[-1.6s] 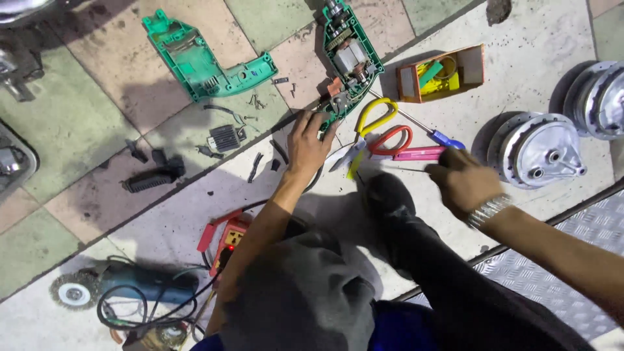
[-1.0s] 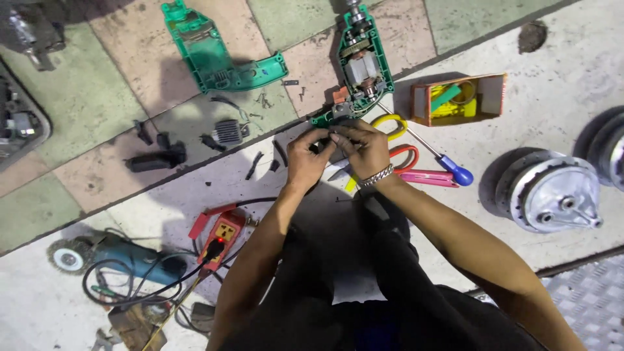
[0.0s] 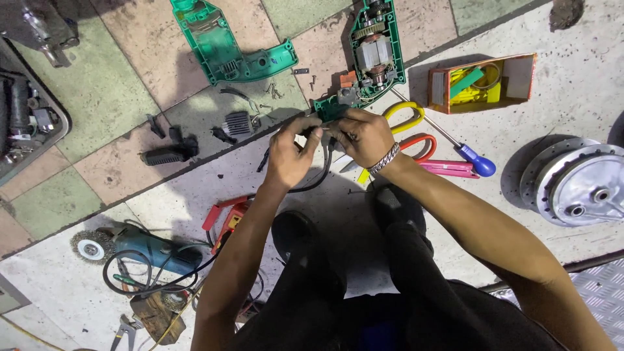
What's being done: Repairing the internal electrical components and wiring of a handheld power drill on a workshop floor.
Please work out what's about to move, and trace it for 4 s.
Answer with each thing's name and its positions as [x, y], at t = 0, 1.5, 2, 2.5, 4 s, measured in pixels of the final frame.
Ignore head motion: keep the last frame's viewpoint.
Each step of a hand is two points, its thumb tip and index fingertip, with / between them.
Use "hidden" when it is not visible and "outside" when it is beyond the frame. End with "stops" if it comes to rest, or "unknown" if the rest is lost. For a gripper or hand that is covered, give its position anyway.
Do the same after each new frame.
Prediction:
green drill body with exposed motor: [373, 57] [373, 57] [373, 57] [373, 57] [353, 62]
black power cord: [324, 174] [320, 178] [315, 138] [313, 138] [316, 130]
left hand: [318, 131]/[317, 126] [323, 133]/[322, 130] [333, 127]/[325, 118] [328, 122]/[327, 116] [318, 123]/[315, 109]
right hand: [332, 133]/[345, 138] [334, 135]/[343, 134] [335, 123]/[337, 118] [329, 119]/[336, 111] [331, 121]/[320, 99]

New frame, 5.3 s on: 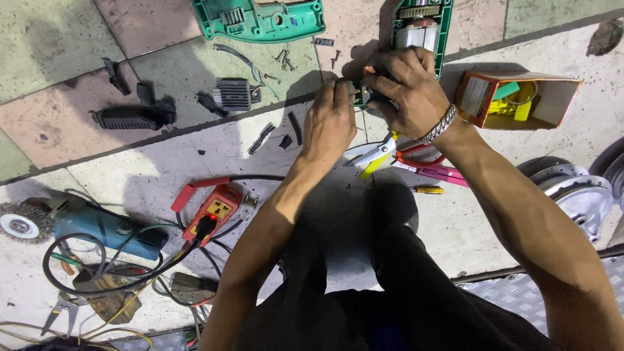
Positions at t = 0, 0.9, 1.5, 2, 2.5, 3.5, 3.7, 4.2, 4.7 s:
green drill body with exposed motor: [414, 41] [414, 41] [424, 44] [437, 52] [437, 52] [415, 48] stops
black power cord: [268, 177] [321, 170] [327, 166] [333, 173] [356, 146] [322, 170] stops
small yellow-handled screwdriver: [425, 189] [425, 189] [425, 189] [425, 189] [425, 189] [441, 147] [440, 146] [428, 146] [419, 141]
left hand: [346, 101]/[344, 82] [352, 101]/[355, 87] [357, 97]/[360, 90] [365, 98]/[366, 89] [367, 129]/[376, 123] [379, 108]/[371, 83] stops
right hand: [378, 103]/[365, 78] [374, 107]/[364, 83] [372, 102]/[372, 88] [483, 178]/[487, 163] [467, 191]/[479, 168] [458, 154]/[462, 148] [462, 155]/[462, 148] [443, 150]/[446, 143] [435, 144]/[439, 136]

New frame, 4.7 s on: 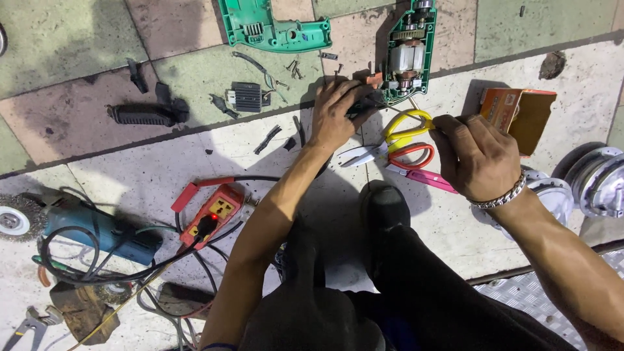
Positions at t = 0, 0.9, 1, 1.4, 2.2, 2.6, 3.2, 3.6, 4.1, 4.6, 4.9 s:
black power cord: [324, 168] [323, 168] [323, 169] [322, 170] [260, 177] [259, 178] [264, 178] [265, 177] [265, 178] [262, 177] [260, 178]
small yellow-handled screwdriver: [425, 122] [412, 128] [411, 129] [403, 131] [368, 114] [379, 112] [379, 116] [404, 112] stops
right hand: [437, 126]/[440, 117] [427, 139]/[426, 124] [425, 139]/[425, 123] [411, 138]/[426, 132] [406, 116]/[379, 95] [412, 114]/[401, 97] [425, 131]/[401, 123] [455, 136]/[474, 145] [419, 130]/[462, 147] [447, 152]/[465, 146] [426, 119]/[438, 119]

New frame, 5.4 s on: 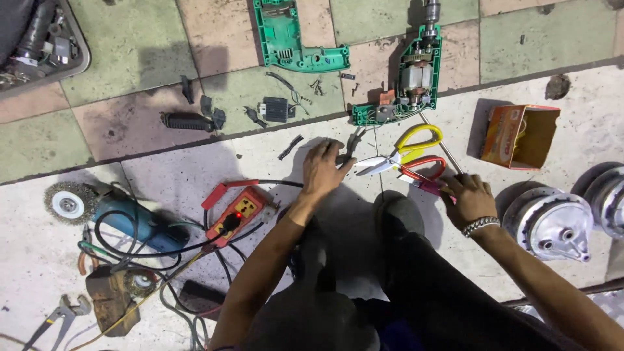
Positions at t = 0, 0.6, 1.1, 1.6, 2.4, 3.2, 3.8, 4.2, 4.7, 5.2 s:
black power cord: [345, 156] [347, 141] [336, 140] [344, 133] [301, 169] [346, 168] [351, 166] [354, 165] [357, 164] [363, 161]
small yellow-handled screwdriver: [444, 192] hidden hidden hidden hidden [471, 185] stops
left hand: [352, 159]/[342, 146] [352, 144]/[348, 137] [351, 137]/[344, 130] [356, 129]/[357, 118] [386, 118]/[388, 108] [384, 123]/[386, 110] [388, 122]/[393, 111] [392, 121]/[394, 110] [389, 119]/[394, 107] [392, 116]/[398, 102]
right hand: [443, 196]/[443, 180] [380, 129]/[376, 103] [380, 132]/[379, 111] [382, 133]/[377, 101] [416, 131]/[434, 107] [415, 130]/[431, 110] [416, 131]/[431, 112] [415, 130]/[430, 112] [418, 131]/[436, 106] [400, 123]/[400, 122]

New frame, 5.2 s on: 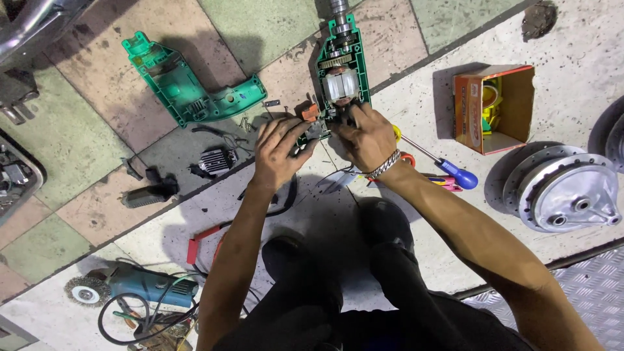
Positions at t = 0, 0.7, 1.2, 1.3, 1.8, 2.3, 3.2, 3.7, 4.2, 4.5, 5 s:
black power cord: [291, 199] [290, 200] [290, 200] [290, 200] [291, 199] [293, 198] [295, 197] [305, 197] stops
left hand: [315, 136]/[311, 123] [315, 139]/[311, 128] [316, 140]/[311, 128] [316, 142]/[312, 128] [316, 141]/[313, 128] [320, 140]/[317, 126] [327, 139]/[320, 125] [331, 154]/[337, 131] [338, 125]/[329, 118] [343, 126]/[335, 118] [348, 124]/[338, 121]
right hand: [334, 132]/[335, 130] [339, 137]/[342, 138] [341, 135]/[342, 135] [341, 137]/[343, 135] [341, 135]/[343, 133] [339, 129]/[348, 130] [344, 132]/[349, 127] [327, 139]/[344, 126] [343, 139]/[355, 145] [340, 141]/[351, 144] [343, 137]/[351, 134]

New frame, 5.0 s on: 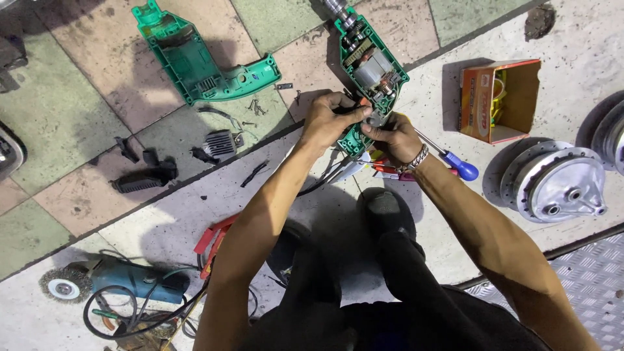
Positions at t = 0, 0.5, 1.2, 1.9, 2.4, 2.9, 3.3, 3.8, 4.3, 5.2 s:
black power cord: [322, 181] [337, 167] [319, 161] [323, 157] [324, 150] [326, 149] [323, 149] [321, 148] [324, 146] [315, 162]
left hand: [367, 112]/[356, 110] [352, 164]/[333, 150] [333, 151]/[325, 149] [339, 151]/[326, 150] [342, 139]/[333, 135] [341, 138]/[333, 135] [338, 144]/[334, 136] [338, 143]/[335, 140] [342, 140]/[332, 137] [329, 153]/[324, 143]
right hand: [360, 126]/[367, 125] [363, 129]/[367, 126] [359, 142]/[369, 134] [358, 136]/[366, 129] [353, 138]/[363, 130] [350, 139]/[361, 132] [351, 139]/[363, 133] [346, 140]/[362, 136] [346, 140]/[362, 135] [347, 145]/[350, 146]

